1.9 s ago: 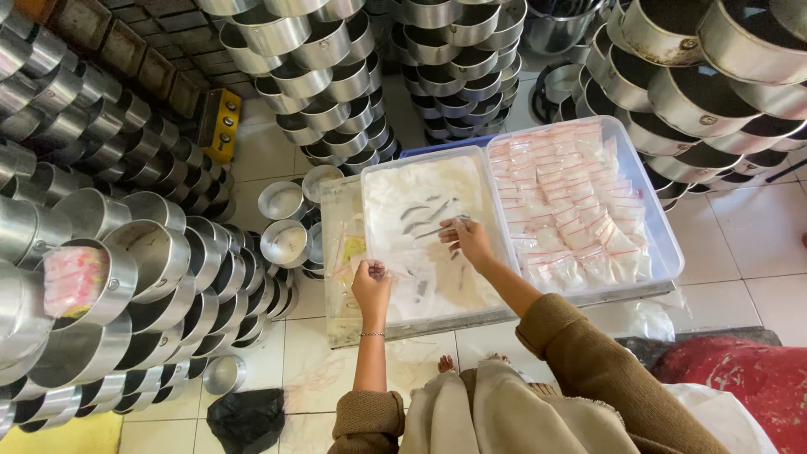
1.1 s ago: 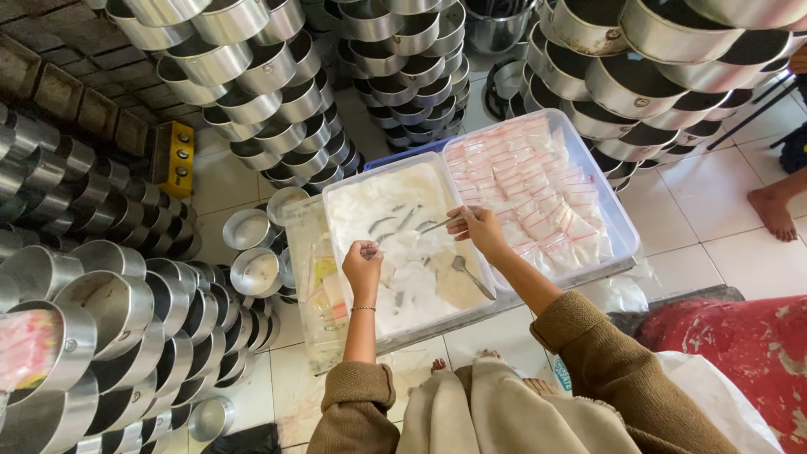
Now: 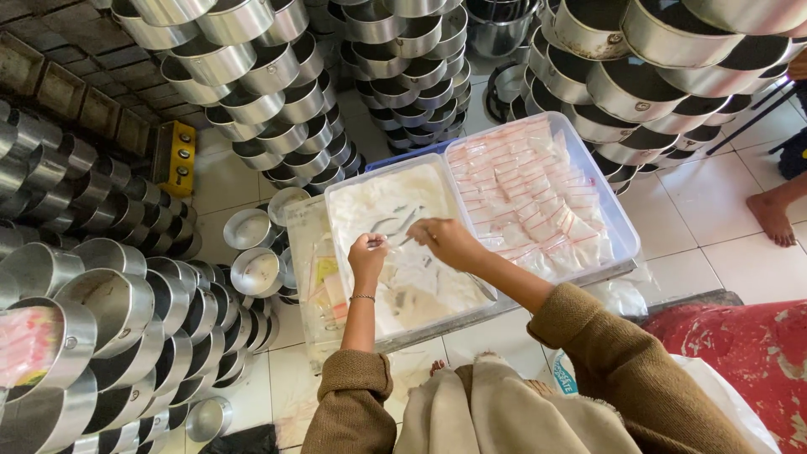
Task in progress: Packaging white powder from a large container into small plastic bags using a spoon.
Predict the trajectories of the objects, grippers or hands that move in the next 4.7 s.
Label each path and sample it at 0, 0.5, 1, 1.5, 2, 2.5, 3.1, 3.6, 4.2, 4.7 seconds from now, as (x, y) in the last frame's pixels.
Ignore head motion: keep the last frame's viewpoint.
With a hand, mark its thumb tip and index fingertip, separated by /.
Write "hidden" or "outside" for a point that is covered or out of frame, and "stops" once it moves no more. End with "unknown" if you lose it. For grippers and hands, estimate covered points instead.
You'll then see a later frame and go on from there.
metal spoon: (409, 238) (405, 236) (447, 278) (448, 285) stops
small clear zip bag: (385, 248) (381, 253) (379, 254) (413, 259) (402, 260) (408, 259) (415, 256) (428, 254) (493, 235) (536, 186)
left hand: (384, 243)/(382, 237) (382, 245)/(380, 247) (382, 244)/(379, 246) (393, 249)/(395, 248) (395, 255)/(395, 250) (413, 260)/(413, 255) (405, 247)/(408, 248) (429, 256)/(421, 250) (486, 230)/(482, 228) (526, 186)/(522, 182)
right hand: (416, 232)/(412, 233) (425, 237)/(415, 231) (466, 305)/(462, 302) (423, 268)/(421, 247) (410, 250)/(410, 250) (411, 244)/(414, 243) (414, 239)/(417, 238) (429, 240)/(432, 240) (503, 231)/(502, 223) (548, 179)/(547, 173)

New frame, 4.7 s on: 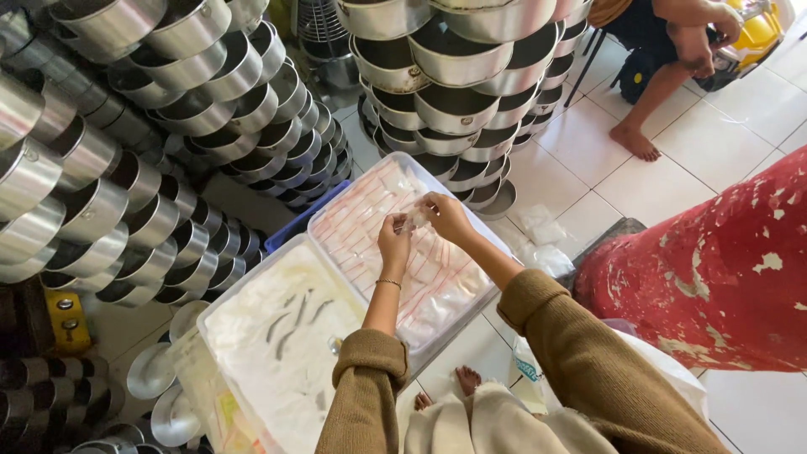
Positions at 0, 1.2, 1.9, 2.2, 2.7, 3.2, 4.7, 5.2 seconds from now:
small clear zip bag: (417, 217) (368, 221) hidden hidden hidden hidden hidden hidden
small clear zip bag: hidden hidden hidden hidden hidden (237, 400) (316, 345) (317, 351)
left hand: (410, 219)/(406, 216) (351, 244)/(350, 232) (234, 420)/(230, 417) (263, 415)/(249, 407) (272, 408)/(251, 405) (253, 412)/(251, 412) (318, 341)/(321, 338) (323, 344)/(311, 345)
right hand: (422, 209)/(420, 203) (377, 211)/(364, 205) (239, 407)/(229, 407) (240, 395)/(224, 388) (254, 387)/(255, 381) (241, 390)/(239, 381) (320, 340)/(323, 334) (323, 342)/(326, 336)

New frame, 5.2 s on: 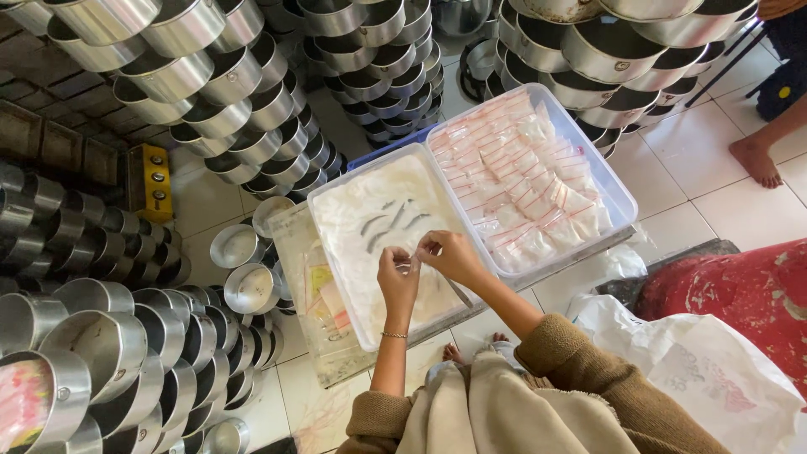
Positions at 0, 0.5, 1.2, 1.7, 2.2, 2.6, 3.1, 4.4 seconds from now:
metal spoon: (456, 290) (450, 277) (441, 261) (432, 245) (434, 219) (404, 265) (411, 256) (396, 230)
small clear zip bag: (411, 260) (406, 261) (393, 276) (375, 279) (362, 281) (357, 277) (359, 272) (373, 253)
left hand: (417, 255)/(405, 254) (409, 256)/(397, 246) (392, 267)/(388, 263) (367, 271)/(362, 272) (357, 273)/(353, 279) (352, 267)/(347, 273) (352, 263)/(348, 264) (372, 246)/(371, 247)
right hand: (420, 253)/(422, 248) (415, 255)/(417, 250) (454, 275)/(466, 264) (455, 244)/(453, 238) (452, 224)/(449, 221) (426, 245)/(417, 254) (439, 230)/(428, 242) (420, 200)/(413, 213)

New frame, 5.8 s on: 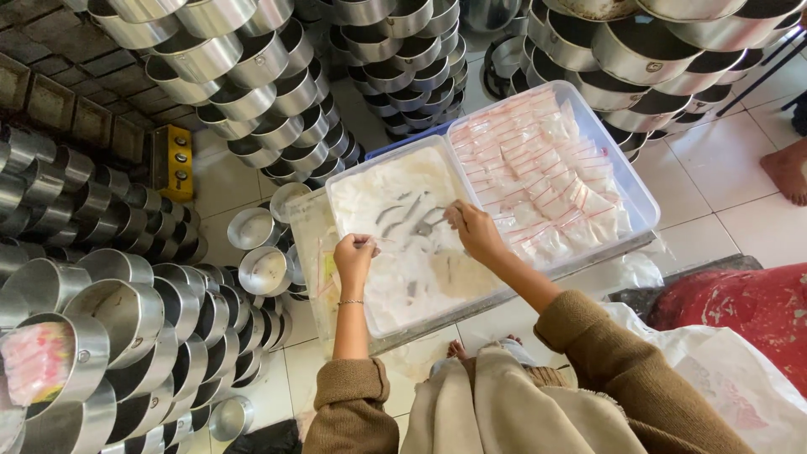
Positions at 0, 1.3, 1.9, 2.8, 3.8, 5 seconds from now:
metal spoon: (438, 222) (411, 262) (421, 238) (414, 229) (445, 261) (451, 274)
small clear zip bag: (378, 251) (360, 254) (368, 252) (385, 252) (381, 247) (422, 250)
left hand: (372, 238)/(370, 240) (354, 244)/(352, 242) (361, 244)/(360, 243) (382, 243)/(381, 245) (382, 239)/(378, 240) (417, 245)/(419, 241)
right hand: (453, 209)/(449, 214) (433, 235)/(424, 249) (460, 210)/(447, 222) (440, 203)/(432, 216) (461, 302)/(450, 287) (429, 238)/(432, 238)

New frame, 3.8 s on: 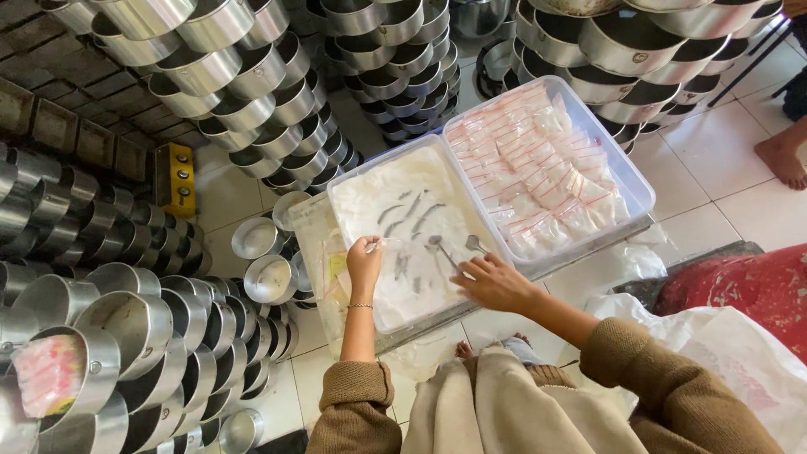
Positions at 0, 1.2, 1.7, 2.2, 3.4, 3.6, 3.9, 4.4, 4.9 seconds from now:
small clear zip bag: (382, 247) (422, 247) (431, 241) (497, 198) hidden hidden hidden hidden hidden
left hand: (383, 239)/(379, 241) (417, 242)/(420, 239) (420, 234)/(421, 237) (432, 226)/(431, 222) (405, 246)/(406, 244) (393, 253)/(394, 249) (342, 288)/(344, 286) (351, 306)/(335, 299) (348, 304)/(338, 303)
right hand: (465, 294)/(452, 280) (429, 234)/(432, 234) (434, 235)/(438, 231) (494, 186)/(493, 185) (524, 127)/(530, 91) (465, 164)/(457, 138) (383, 252)/(369, 246) (336, 285)/(333, 291) (335, 280)/(333, 281)

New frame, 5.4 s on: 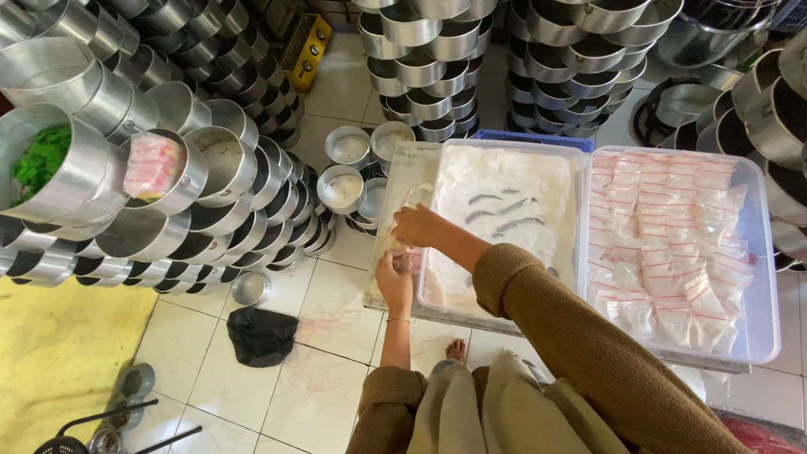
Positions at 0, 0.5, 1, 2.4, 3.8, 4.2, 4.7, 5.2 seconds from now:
small clear zip bag: hidden (400, 245) (421, 231) (521, 258) (527, 264) (527, 267) (523, 267) (519, 261)
left hand: (410, 259)/(404, 254) (401, 255)/(398, 253) (415, 235)/(414, 234) (524, 255)/(521, 248) (532, 268)/(534, 260) (531, 263)/(526, 260) (518, 255)/(521, 254) (512, 258)/(514, 255)
right hand: (410, 244)/(406, 242) (415, 245)/(414, 247) (424, 229)/(424, 217) (534, 257)/(535, 253) (535, 262)/(541, 262) stops

